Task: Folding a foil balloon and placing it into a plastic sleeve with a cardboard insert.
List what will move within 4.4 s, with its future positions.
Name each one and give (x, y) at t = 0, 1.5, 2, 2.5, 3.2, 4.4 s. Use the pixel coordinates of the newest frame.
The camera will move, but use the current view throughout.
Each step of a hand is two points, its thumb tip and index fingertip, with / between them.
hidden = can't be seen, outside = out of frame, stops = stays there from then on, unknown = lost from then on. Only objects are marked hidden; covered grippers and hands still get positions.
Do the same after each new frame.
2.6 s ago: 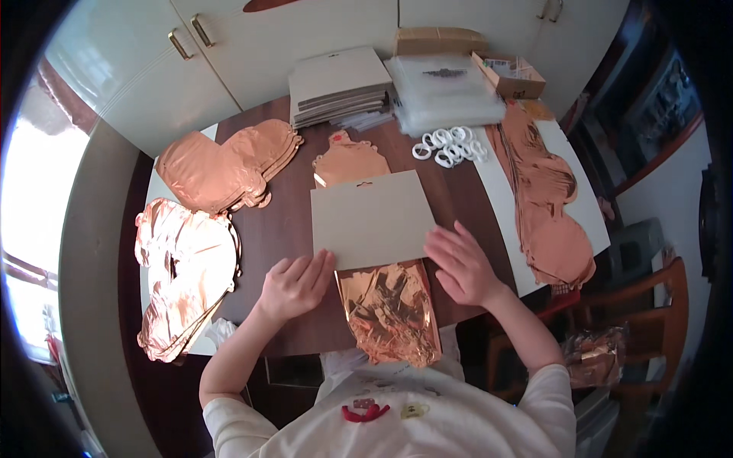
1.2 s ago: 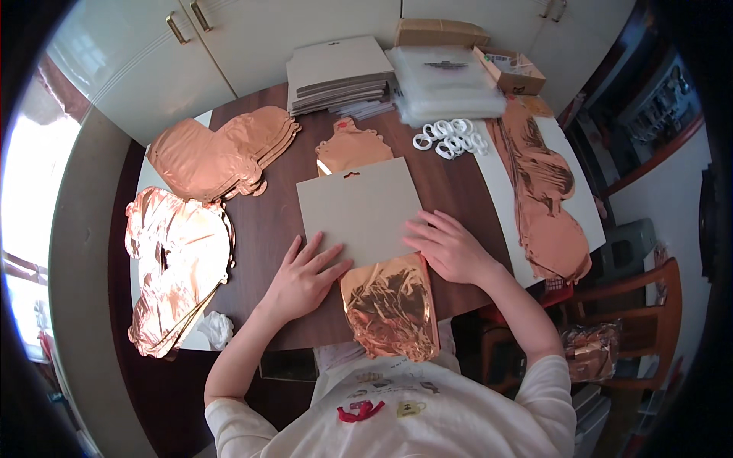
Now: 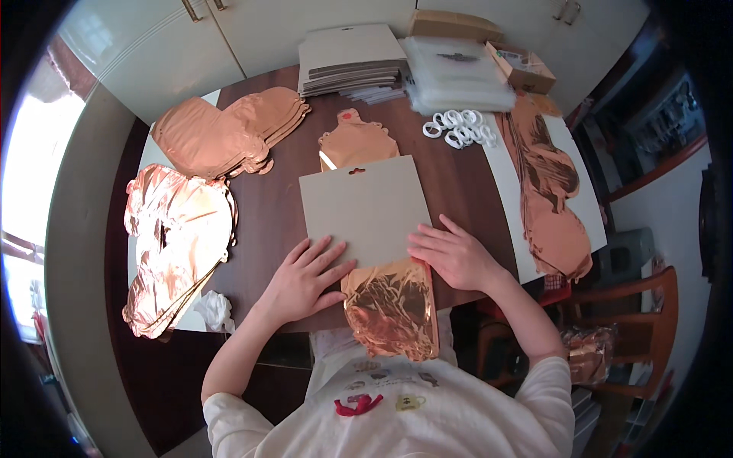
rose-gold foil balloon: (387, 286) (387, 297) (387, 296) (386, 297) (388, 302) (365, 226)
cardboard insert with FALL print: (366, 216) (367, 223) (365, 224) (365, 223) (366, 231) (362, 231)
left hand: (346, 296)/(352, 262) (350, 318)/(354, 272) (351, 318)/(353, 272) (349, 333)/(347, 271) (348, 326)/(350, 287) (340, 269)/(332, 265)
right hand: (429, 261)/(412, 251) (421, 305)/(407, 289) (429, 280)/(414, 259) (434, 281)/(415, 258) (429, 313)/(414, 274) (410, 249)/(421, 244)

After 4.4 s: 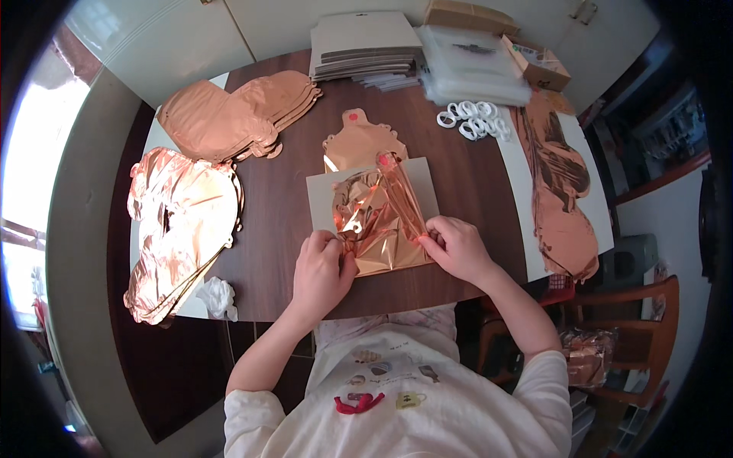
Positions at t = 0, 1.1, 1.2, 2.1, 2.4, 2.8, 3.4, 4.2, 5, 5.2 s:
cardboard insert with FALL print: (372, 219) (375, 223) (376, 232) stops
left hand: (348, 257)/(340, 252) (339, 245)/(332, 246) (339, 253)/(332, 254) (419, 336)/(407, 279) (409, 335)/(395, 274) (402, 333)/(381, 268) (389, 322)/(346, 261) (408, 328)/(400, 265) unknown
right hand: (420, 240)/(432, 234) (419, 240)/(429, 232) (419, 248)/(429, 240) (420, 244)/(425, 231) (420, 246)/(428, 229) (411, 285)/(432, 230) (417, 262)/(432, 230) (418, 247)/(428, 216) (409, 190)/(413, 171) (410, 185)/(411, 167)

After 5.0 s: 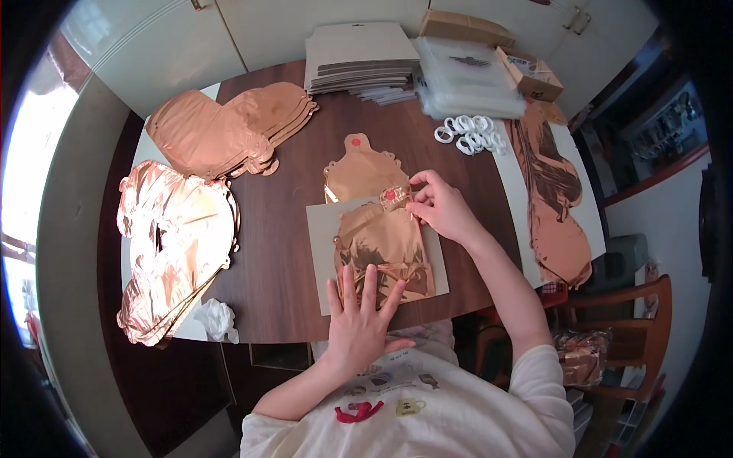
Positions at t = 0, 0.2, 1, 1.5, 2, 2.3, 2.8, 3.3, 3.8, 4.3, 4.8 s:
rose-gold foil balloon: (378, 235) (379, 233) (373, 234) (377, 235) (377, 233) (377, 231) (378, 229) (372, 208) (372, 208) (354, 202) (369, 213)
cardboard insert with FALL print: (376, 252) (376, 252) (376, 252) (376, 252) (378, 250) (377, 244) (441, 90) (404, 301) (393, 291) (393, 290) hidden
right hand: (408, 206)/(411, 186) (409, 200)/(409, 182) (396, 258)/(396, 209) (399, 203)/(403, 152) (419, 192)/(428, 187) (421, 185)/(420, 184) (524, 116)/(519, 113) (497, 335)/(505, 335) (455, 338)/(452, 332) (369, 218)/(370, 212) (335, 200)/(346, 202)

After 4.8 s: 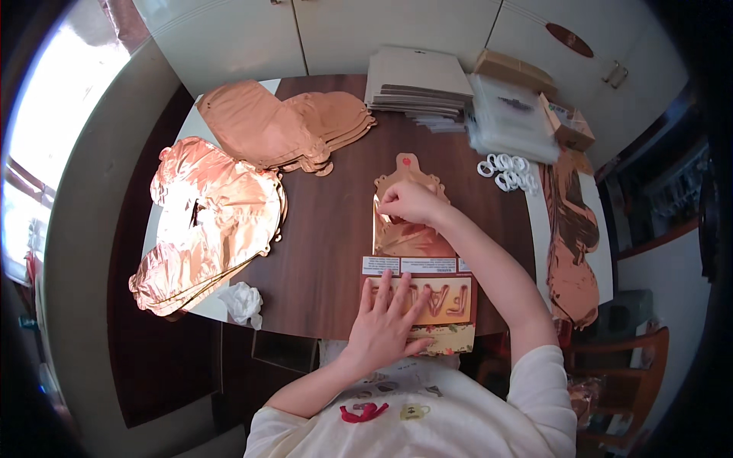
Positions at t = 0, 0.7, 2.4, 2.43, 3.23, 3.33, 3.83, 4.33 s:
rose-gold foil balloon: (405, 229) (403, 235) (408, 220) (409, 221) (406, 212) stops
cardboard insert with FALL print: hidden hidden (415, 303) (415, 303) (415, 293) (415, 292) (415, 286) hidden
right hand: (376, 212)/(385, 216) (375, 210)/(380, 211) (433, 223)/(423, 201) (435, 225)/(425, 202) (435, 225)/(427, 201) (435, 226)/(426, 200) (425, 200)/(431, 169) (424, 200)/(427, 191)

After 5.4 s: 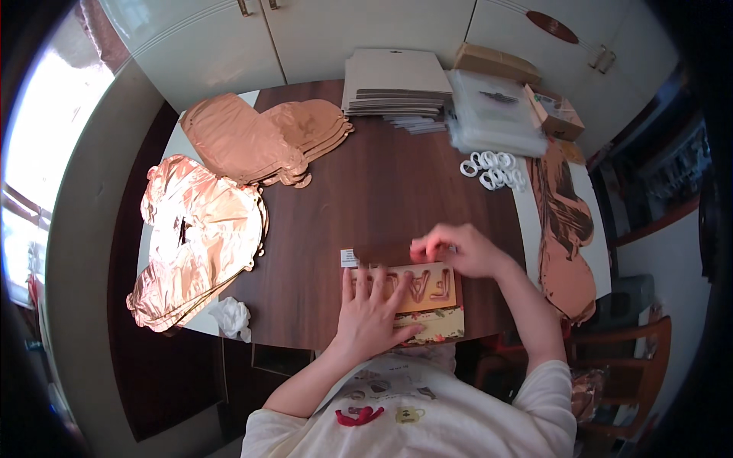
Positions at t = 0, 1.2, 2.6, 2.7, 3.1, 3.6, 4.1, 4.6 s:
rose-gold foil balloon: (391, 253) (389, 211) (390, 209) (390, 210) (392, 212) (386, 272) (385, 271) (391, 273)
right hand: (429, 256)/(428, 250) (412, 231)/(417, 207) (413, 223)/(414, 211) (413, 223)/(415, 211) (412, 235)/(412, 223) (417, 273)/(412, 265) (414, 271)/(412, 266) unknown

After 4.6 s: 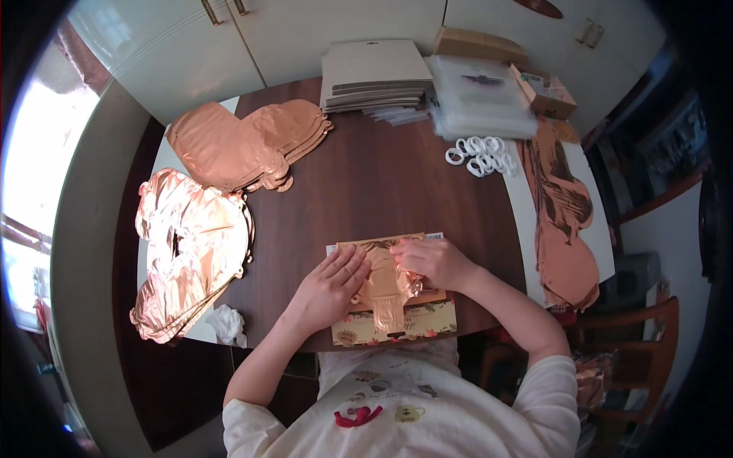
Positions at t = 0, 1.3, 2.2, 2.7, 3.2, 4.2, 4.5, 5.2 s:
rose-gold foil balloon: (381, 270) (388, 272) (381, 270) (380, 269) (379, 266) (385, 258) (382, 258) (389, 290)
left hand: (352, 299)/(368, 260) (394, 283)/(377, 240) (387, 287)/(353, 241) (374, 289)/(341, 241) (369, 288)/(333, 238) (354, 250)/(352, 231) (385, 224)/(402, 201) (399, 277)/(422, 249)

